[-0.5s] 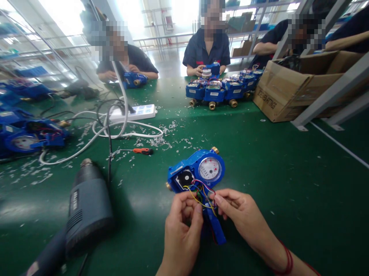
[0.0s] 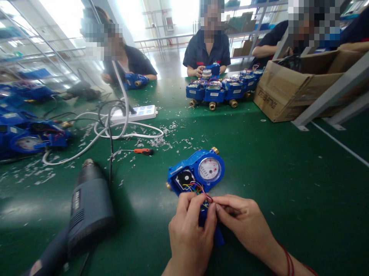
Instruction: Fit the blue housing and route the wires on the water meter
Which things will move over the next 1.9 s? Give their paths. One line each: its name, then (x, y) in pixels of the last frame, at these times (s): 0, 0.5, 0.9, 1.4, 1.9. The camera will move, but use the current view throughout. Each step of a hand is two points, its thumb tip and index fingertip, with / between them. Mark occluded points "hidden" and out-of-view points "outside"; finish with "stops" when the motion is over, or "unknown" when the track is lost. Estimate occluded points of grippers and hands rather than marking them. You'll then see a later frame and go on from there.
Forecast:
left hand: (210, 207)/(209, 199) (204, 204)/(208, 199) (204, 205)/(208, 200) (205, 203)/(201, 203) (200, 198)/(198, 199)
right hand: (215, 206)/(206, 202) (215, 202)/(211, 200) (209, 205)/(208, 210) stops

